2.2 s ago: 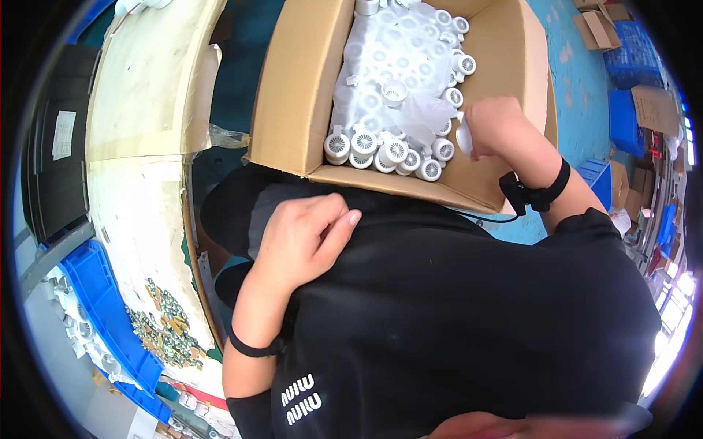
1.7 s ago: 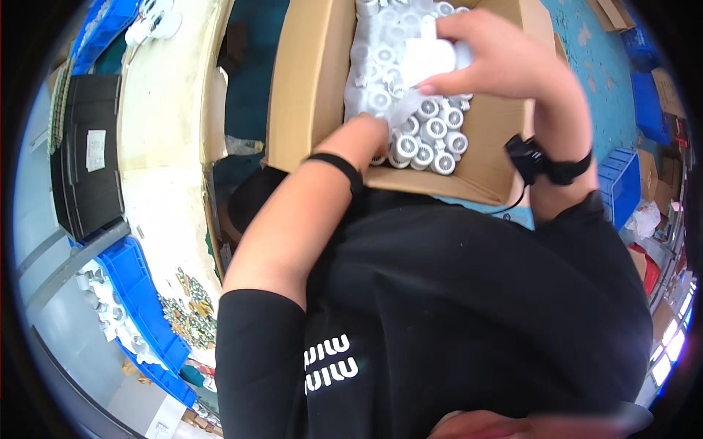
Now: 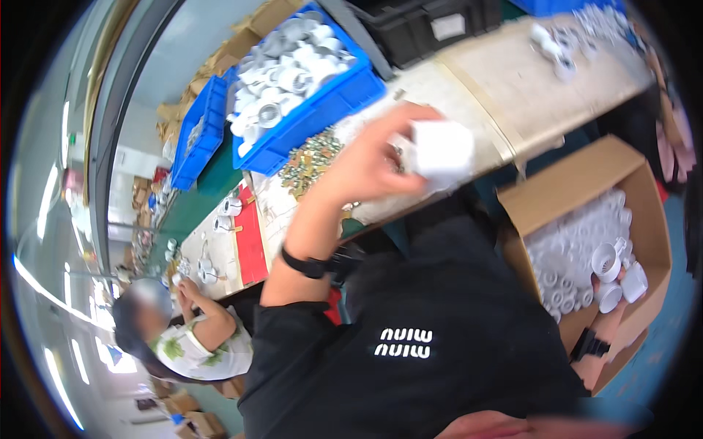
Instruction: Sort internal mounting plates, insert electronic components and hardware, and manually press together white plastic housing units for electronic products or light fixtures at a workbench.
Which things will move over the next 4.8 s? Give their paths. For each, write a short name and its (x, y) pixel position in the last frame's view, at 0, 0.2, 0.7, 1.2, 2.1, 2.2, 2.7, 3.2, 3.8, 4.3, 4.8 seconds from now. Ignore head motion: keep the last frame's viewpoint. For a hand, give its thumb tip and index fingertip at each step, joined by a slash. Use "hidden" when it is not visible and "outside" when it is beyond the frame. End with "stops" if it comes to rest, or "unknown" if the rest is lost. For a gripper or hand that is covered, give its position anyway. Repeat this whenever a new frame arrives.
white plastic fan housing: (442, 151) (267, 62) (269, 92) (289, 104) hidden hidden hidden hidden hidden hidden hidden
bunch of white plastic housings: (615, 277) (606, 214) (277, 29) (317, 32) hidden hidden hidden hidden hidden hidden hidden
small white plastic piece: hidden hidden hidden hidden hidden hidden hidden (542, 244) (495, 239) stops
bunch of white plastic housings: hidden hidden hidden hidden hidden hidden hidden hidden (602, 291) (623, 290) (620, 279)
left hand: (422, 174)/(438, 119) (271, 84)/(247, 60) (239, 113)/(234, 98) (292, 277)/(292, 277) (456, 270)/(444, 264) (458, 261)/(449, 256) (492, 241)/(488, 240) (537, 218)/(539, 234) (507, 220)/(503, 240) stops
right hand: (634, 286)/(620, 271) (640, 250)/(608, 201) (277, 46)/(294, 26) (304, 40)/(318, 20) (569, 254)/(580, 242) (565, 254)/(576, 245) (563, 224)/(569, 225) (541, 240)/(544, 227) (604, 286)/(609, 286) (620, 284)/(621, 290) (615, 263)/(621, 261)

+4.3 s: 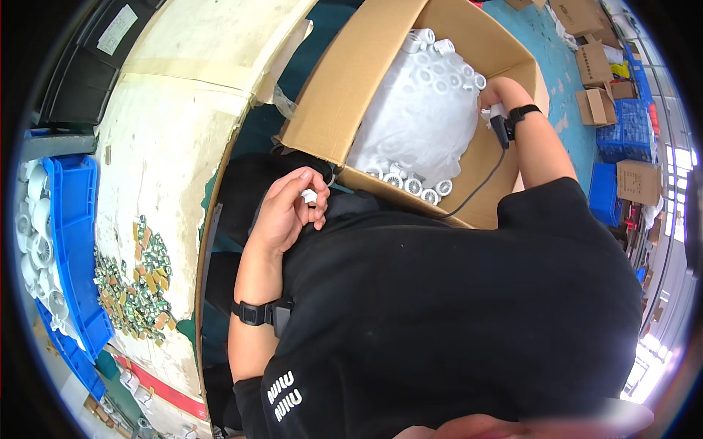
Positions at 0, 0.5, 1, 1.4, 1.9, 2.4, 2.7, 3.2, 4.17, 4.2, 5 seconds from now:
small white plastic piece: (309, 198) (312, 193) (312, 192) (315, 186) (333, 164) (230, 282) (182, 405) (171, 403) hidden hidden hidden
bunch of white plastic housings: (493, 112) (481, 104) (471, 94) (478, 92) (443, 120) (466, 56) (423, 57) (432, 39) hidden hidden hidden
left hand: (305, 170)/(319, 188) (312, 168)/(321, 185) (312, 166)/(323, 183) (313, 164)/(323, 181) (314, 141)/(349, 148) (232, 279)/(255, 289) (160, 398)/(171, 392) (157, 393)/(162, 391) (160, 383)/(139, 388) (170, 378)/(147, 383) (185, 361)/(176, 359)
right hand: (487, 109)/(492, 113) (465, 95)/(468, 88) (458, 83)/(463, 77) (464, 77)/(462, 83) (438, 123)/(405, 97) (450, 42)/(448, 37) (415, 46)/(412, 42) (420, 27)/(420, 34) unknown

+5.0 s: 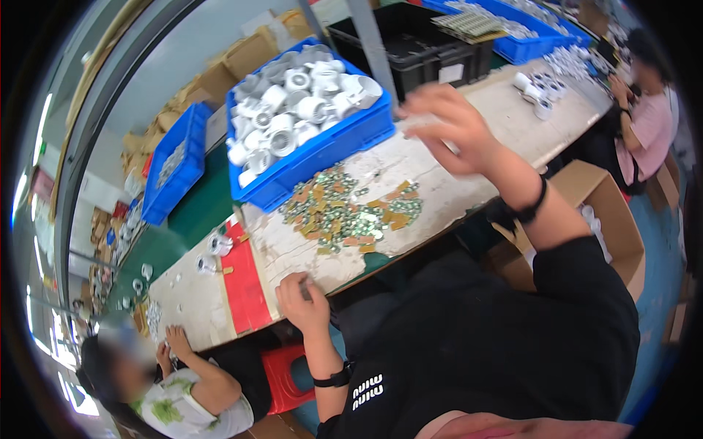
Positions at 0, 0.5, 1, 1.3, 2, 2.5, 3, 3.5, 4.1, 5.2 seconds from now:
translucent white packing sheet: (557, 254) (557, 254) (557, 254) (557, 254) (557, 254) (557, 254) (557, 254) (557, 254) (566, 237) (480, 204)
white plastic fan housing: hidden (415, 144) (306, 227) (293, 214) (244, 147) hidden hidden hidden hidden hidden
white plastic fan housing: hidden hidden (578, 208) (575, 195) (560, 135) (293, 87) (300, 111) hidden hidden hidden
white plastic fan housing: hidden hidden hidden hidden hidden hidden hidden hidden (430, 248) (395, 215)
left hand: (310, 284)/(308, 275) (416, 156)/(417, 124) (318, 237)/(299, 205) (302, 221)/(274, 196) (258, 143)/(224, 131) (386, 316)/(391, 313) (423, 308)/(415, 308) (448, 283)/(438, 287) (445, 264)/(457, 246) (472, 210)/(463, 190)
right hand: (427, 132)/(411, 126) (610, 206)/(613, 206) (576, 207)/(588, 211) (597, 227)/(598, 230) (565, 135)/(555, 119) (290, 89)/(289, 81) (336, 118)/(317, 102) (596, 207)/(601, 205) (595, 224)/(595, 226) (525, 245)/(519, 198)

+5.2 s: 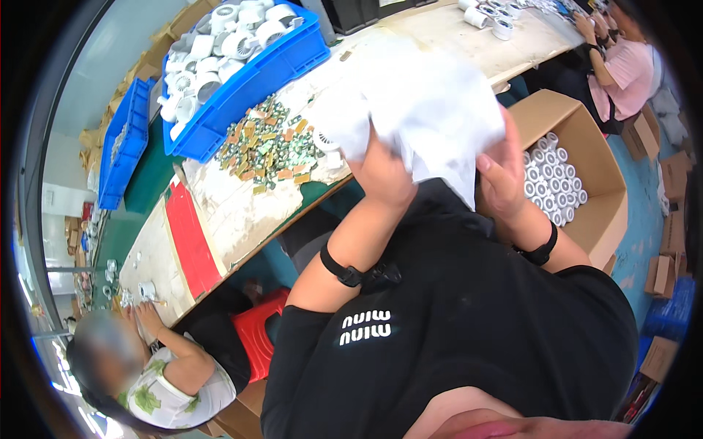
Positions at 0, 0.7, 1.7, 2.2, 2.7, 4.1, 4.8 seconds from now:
translucent white packing sheet: (423, 115) (418, 156) hidden hidden hidden hidden hidden
white plastic fan housing: (326, 140) (326, 140) (326, 140) (323, 144) (227, 104) hidden hidden
white fan housing with wired motor: hidden hidden hidden (490, 15) (223, 51) (224, 126) (232, 125)
small green circuit board: hidden hidden hidden hidden hidden (273, 111) (249, 86)
left hand: (412, 120)/(399, 99) (473, 163)/(451, 112) (425, 214)/(427, 213) (339, 153)/(314, 114) (202, 95)/(232, 88) (219, 105)/(228, 92) (254, 95)/(258, 93)
right hand: (485, 155)/(470, 104) (453, 116)/(413, 127) (641, 236)/(655, 244) (495, 26)/(505, 9) (296, 54)/(280, 18) (288, 110)/(284, 111) (255, 77)/(257, 79)

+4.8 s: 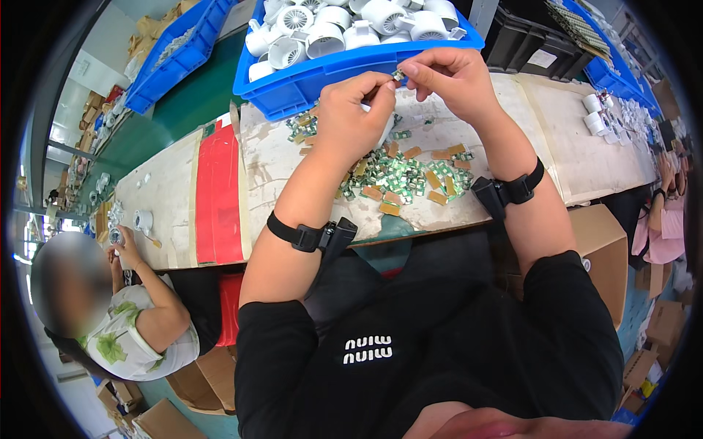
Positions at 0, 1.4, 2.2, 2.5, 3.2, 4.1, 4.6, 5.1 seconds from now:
white fan housing with wired motor: (383, 127) (388, 143) (196, 198) (171, 209) stops
small green circuit board: (399, 76) (398, 85) hidden hidden (199, 169) stops
white fan housing with wired motor: (595, 123) (595, 123) (590, 103) (558, 71) (358, 91) (371, 112) (361, 97) (388, 115)
small green circuit board: hidden hidden hidden hidden hidden hidden (402, 127) (425, 50)
left hand: (390, 85)/(393, 84) (396, 91)/(402, 93) (210, 162)/(182, 155) (286, 49)/(277, 30) (335, 52)/(352, 62) (347, 58)/(379, 63) (344, 44)/(355, 37) (394, 65)/(398, 62)
right hand: (406, 67)/(401, 68) (400, 81)/(398, 83) (582, 125)/(590, 106) (556, 80)/(569, 53) (399, 109)/(389, 66) (405, 90)/(387, 79) (411, 128)/(412, 124) (428, 58)/(426, 43)

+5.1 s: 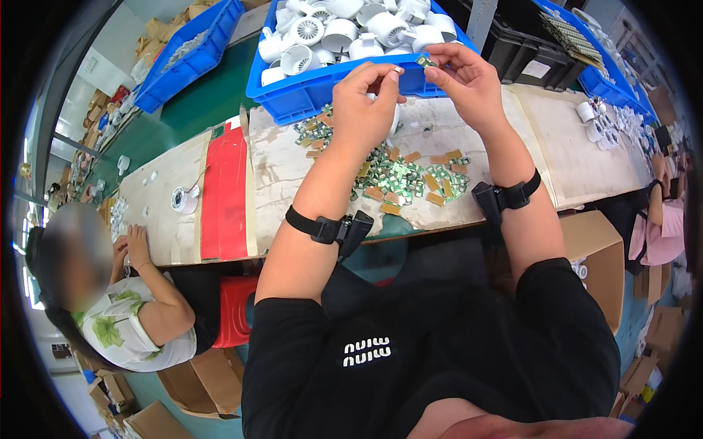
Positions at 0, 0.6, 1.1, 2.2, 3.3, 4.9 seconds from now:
white fan housing with wired motor: (392, 119) hidden hidden (182, 204) (185, 198) hidden
small green circuit board: (425, 61) (411, 87) (412, 87) hidden (216, 168) hidden
white fan housing with wired motor: (587, 111) (587, 111) (587, 111) (589, 112) (394, 105) hidden
left hand: (397, 75)/(400, 73) (402, 92)/(401, 89) (407, 90)/(405, 91) (226, 165)/(213, 144) (370, 77)/(389, 107) (401, 106)/(401, 104)
right hand: (428, 70)/(427, 56) (418, 89)/(415, 83) (419, 89)/(415, 88) (589, 123)/(599, 114) (410, 128)/(396, 84) (414, 95)/(414, 99)

